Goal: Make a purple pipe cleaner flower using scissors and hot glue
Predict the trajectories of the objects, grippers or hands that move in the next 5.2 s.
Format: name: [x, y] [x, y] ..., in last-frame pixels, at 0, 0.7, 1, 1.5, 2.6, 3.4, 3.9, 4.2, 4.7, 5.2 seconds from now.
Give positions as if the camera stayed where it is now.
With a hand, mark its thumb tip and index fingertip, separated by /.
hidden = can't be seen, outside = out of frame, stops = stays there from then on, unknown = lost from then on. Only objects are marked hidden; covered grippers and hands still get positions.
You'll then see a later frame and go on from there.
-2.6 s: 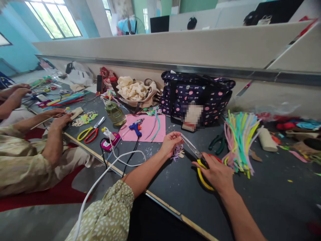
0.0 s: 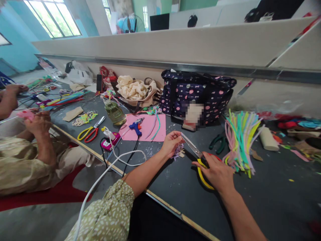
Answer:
red and yellow handled scissors: [200, 159] [200, 159] [201, 159] [203, 156] [200, 158] [200, 158] [199, 159] [200, 159] [204, 158] [207, 158]
right hand: [198, 161]/[204, 153] [198, 161]/[203, 153] [198, 161]/[203, 154] [198, 159]/[206, 154] [198, 160]/[204, 154] [198, 161]/[202, 155] [197, 161]/[202, 154] [197, 161]/[202, 154] [200, 159]/[206, 156] [203, 158]/[210, 155]

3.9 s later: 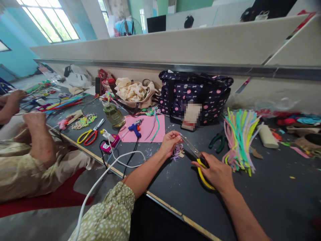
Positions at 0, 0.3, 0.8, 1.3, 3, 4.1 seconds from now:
red and yellow handled scissors: [199, 159] [199, 159] [204, 158] [207, 157] [238, 156] [219, 152]
left hand: [182, 137]/[179, 135] [182, 137]/[179, 135] [181, 137]/[179, 135] [180, 139]/[181, 140] [203, 170]/[215, 164] [193, 147]/[200, 143]
right hand: [197, 161]/[202, 154] [197, 161]/[202, 154] [200, 159]/[206, 155] [202, 157]/[209, 154] [231, 150]/[231, 143] [215, 152]/[216, 148]

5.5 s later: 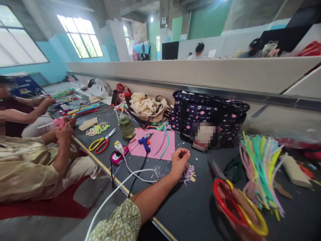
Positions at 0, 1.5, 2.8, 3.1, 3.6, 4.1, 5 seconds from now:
red and yellow handled scissors: [229, 194] [214, 186] [213, 188] [213, 187] stops
right hand: [233, 188]/[224, 189] [210, 189]/[217, 182] [209, 190]/[218, 183] [211, 191]/[218, 183] [210, 190]/[218, 182] [212, 189]/[216, 184] [210, 187]/[217, 184]

